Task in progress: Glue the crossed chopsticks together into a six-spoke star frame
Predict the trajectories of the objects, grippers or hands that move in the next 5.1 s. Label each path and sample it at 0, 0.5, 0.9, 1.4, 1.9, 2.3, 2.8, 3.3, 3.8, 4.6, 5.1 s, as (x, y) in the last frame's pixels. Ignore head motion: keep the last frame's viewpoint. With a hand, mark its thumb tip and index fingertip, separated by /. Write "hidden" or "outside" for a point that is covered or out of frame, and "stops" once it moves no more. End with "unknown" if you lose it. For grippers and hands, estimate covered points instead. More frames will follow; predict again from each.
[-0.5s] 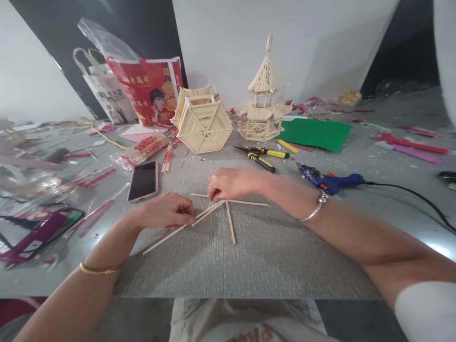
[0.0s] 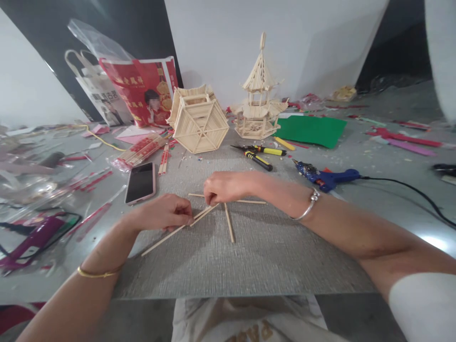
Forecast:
wooden chopstick: (182, 227) (185, 228) (183, 231) (184, 230) (182, 222) (180, 206) (182, 214) (181, 212) (180, 210) (166, 184) (165, 182)
left hand: (193, 221)/(187, 226) (192, 222)/(187, 226) (186, 226)/(182, 229) (183, 226)/(182, 229) (180, 222)/(179, 224) (183, 207)/(179, 207) (188, 208)/(185, 207) (188, 207)/(186, 206) (189, 203)/(188, 203) (169, 182)/(167, 184) (166, 180)/(166, 183)
right hand: (215, 202)/(209, 207) (216, 203)/(211, 208) (215, 204)/(211, 210) (216, 204)/(211, 211) (211, 161)/(210, 164) (207, 161)/(199, 158) (198, 192)/(203, 191) (198, 190)/(203, 193) (198, 191)/(204, 193) (234, 125)/(234, 127) (235, 144)/(235, 146)

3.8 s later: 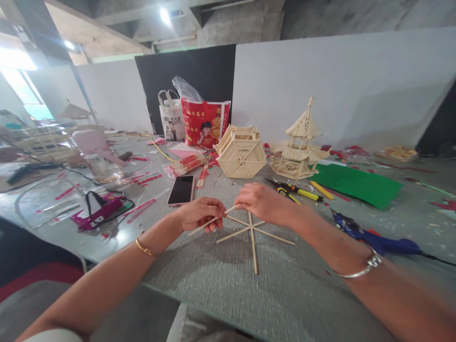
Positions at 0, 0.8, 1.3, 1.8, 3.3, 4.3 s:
wooden chopstick: (216, 219) (209, 194) (210, 192) (210, 195) (200, 178) (200, 180)
yellow and black pliers: (285, 193) (285, 193) (285, 193) hidden (287, 185) (236, 207)
left hand: (227, 216)/(224, 216) (213, 193)/(210, 194) (211, 191)/(211, 194) (214, 193)/(211, 194) (203, 183)/(197, 185) (199, 182)/(204, 173)
right hand: (234, 208)/(237, 211) (280, 161)/(278, 162) (274, 176)/(274, 178) (221, 162)/(229, 169) (293, 193)/(295, 196) (252, 221)/(243, 215)

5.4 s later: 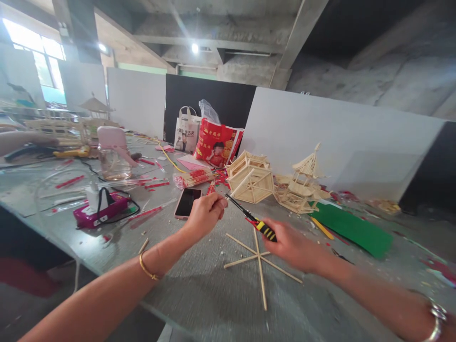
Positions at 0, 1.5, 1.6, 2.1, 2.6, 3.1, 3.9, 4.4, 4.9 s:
wooden chopstick: (228, 198) (230, 203) (232, 202) (232, 204) (233, 203) (233, 197) (228, 204) (224, 215) (230, 224)
short chopstick piece: hidden hidden hidden hidden hidden hidden (252, 198) (239, 218) (233, 225)
yellow and black pliers: hidden (270, 234) (272, 235) (268, 231) (271, 227) (302, 223) (319, 231) (331, 236) (331, 236)
left hand: (226, 202)/(225, 211) (237, 205)/(230, 214) (236, 205)/(230, 214) (237, 205)/(232, 215) (236, 206)/(233, 214) (236, 201)/(232, 207) (236, 201)/(231, 210) (234, 201)/(230, 206) (240, 207)/(233, 210)

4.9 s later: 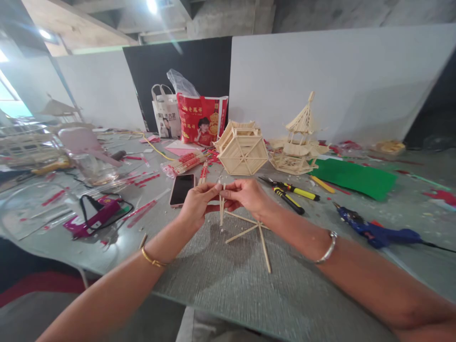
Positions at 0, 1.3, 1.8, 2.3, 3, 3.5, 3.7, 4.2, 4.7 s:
wooden chopstick: (220, 204) (222, 206) (230, 192) (315, 104) (245, 158) (241, 167) (241, 169) (243, 168) (247, 178)
short chopstick piece: (223, 205) (225, 206) (233, 192) (319, 106) (252, 157) (247, 166) (246, 169) (249, 168) (253, 179)
left hand: (227, 185)/(222, 190) (227, 187)/(223, 189) (226, 185)/(225, 192) (202, 170)/(197, 169) (259, 161)/(250, 166) (253, 167)/(246, 174) (253, 170)/(246, 176) (255, 169)/(246, 174) (254, 182)/(247, 187)
right hand: (213, 191)/(221, 194) (212, 192)/(221, 193) (227, 179)/(232, 181) (315, 94)/(326, 97) (239, 148)/(249, 148) (236, 156)/(244, 153) (235, 159)/(243, 157) (238, 159)/(245, 157) (281, 121)/(285, 126)

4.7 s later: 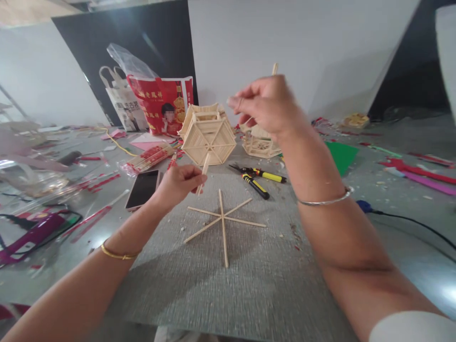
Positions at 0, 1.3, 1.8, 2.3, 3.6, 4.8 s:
wooden chopstick: (202, 174) (197, 197) stops
short chopstick piece: (204, 175) (200, 199) stops
red and clear chopstick wrapper: hidden hidden hidden (197, 130) outside hidden
wooden chopstick: hidden hidden hidden (196, 129) (208, 169) (200, 160)
wooden chopstick: hidden hidden hidden (197, 127) (204, 176) (200, 169)
left hand: (209, 178)/(203, 183) (176, 164)/(171, 163) unknown
right hand: (225, 104)/(232, 111) (245, 86)/(251, 95) (238, 92)/(245, 107) (205, 32)/(197, 99) (204, 88)/(213, 114) (207, 146)/(216, 152)

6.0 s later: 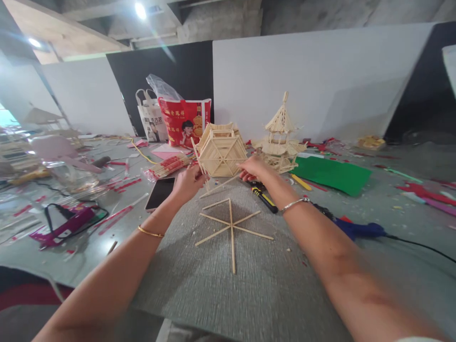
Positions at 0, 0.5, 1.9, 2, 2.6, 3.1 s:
wooden chopstick: (215, 202) (215, 202) (212, 189) stops
wooden chopstick: (199, 162) (207, 176) (210, 173) stops
left hand: (207, 177)/(206, 178) (210, 189)/(209, 190) (213, 192)/(212, 193) (213, 192)/(215, 193) (217, 193)/(216, 194) (215, 189)/(213, 193)
right hand: (236, 165)/(238, 171) (239, 160)/(242, 166) (212, 182)/(212, 181) (210, 182)/(211, 181) (210, 182)/(213, 183) (238, 146)/(243, 148)

